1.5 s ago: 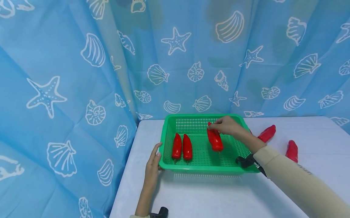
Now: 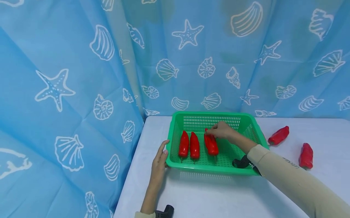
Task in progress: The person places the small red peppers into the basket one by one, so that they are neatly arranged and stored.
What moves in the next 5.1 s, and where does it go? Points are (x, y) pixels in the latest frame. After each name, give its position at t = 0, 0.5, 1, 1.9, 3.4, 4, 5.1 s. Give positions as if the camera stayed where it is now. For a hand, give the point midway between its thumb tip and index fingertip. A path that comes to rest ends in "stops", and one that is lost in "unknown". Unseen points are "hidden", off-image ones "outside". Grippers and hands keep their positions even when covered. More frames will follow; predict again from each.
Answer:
right hand: (208, 132) (205, 132) (205, 133) (205, 136) (228, 122) (241, 124) (261, 128)

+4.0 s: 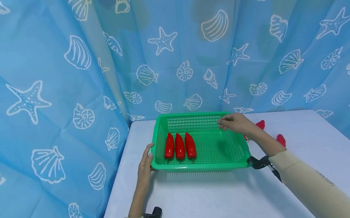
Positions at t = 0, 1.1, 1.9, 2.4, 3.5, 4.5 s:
right hand: (219, 122) (238, 124) (249, 127) (257, 130) (276, 133) unknown

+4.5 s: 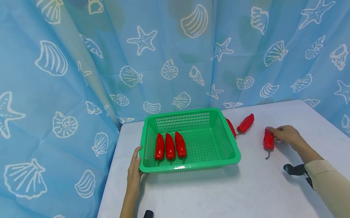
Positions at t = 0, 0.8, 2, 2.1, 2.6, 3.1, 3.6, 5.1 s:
small red pepper with curved stem: hidden (268, 142) (268, 142) (267, 141) (262, 134) (253, 129) (245, 127) (209, 129)

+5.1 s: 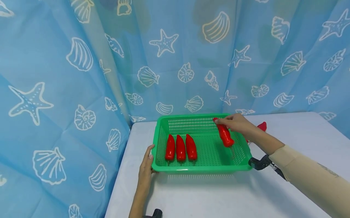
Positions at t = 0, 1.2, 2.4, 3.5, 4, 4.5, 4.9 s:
small red pepper with curved stem: (224, 133) (209, 136) (202, 145) (202, 148) stops
right hand: (219, 122) (205, 129) (202, 135) (206, 121) (224, 119) (242, 113) (249, 112)

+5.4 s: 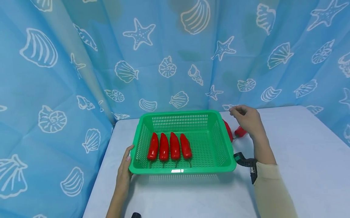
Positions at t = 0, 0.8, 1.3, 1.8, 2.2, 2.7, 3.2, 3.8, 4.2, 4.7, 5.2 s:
plump red pepper: (228, 131) (228, 131) (229, 133) (229, 130) (228, 130) (233, 131) (239, 129) (243, 125) (237, 127) (234, 130) (226, 131)
right hand: (232, 109) (227, 116) (225, 121) (225, 123) (225, 120) (233, 118) (238, 116) (243, 112) (236, 114) (232, 116) (222, 117)

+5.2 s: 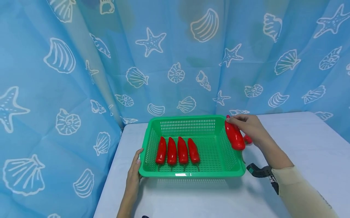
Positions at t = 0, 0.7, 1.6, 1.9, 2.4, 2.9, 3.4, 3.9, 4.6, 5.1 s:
plump red pepper: (235, 134) (227, 135) (213, 141) (210, 141) (207, 143) (206, 147) (205, 151) stops
right hand: (230, 121) (220, 122) (207, 128) (204, 130) (202, 132) (203, 136) (204, 139) (206, 139) (208, 124) (232, 116)

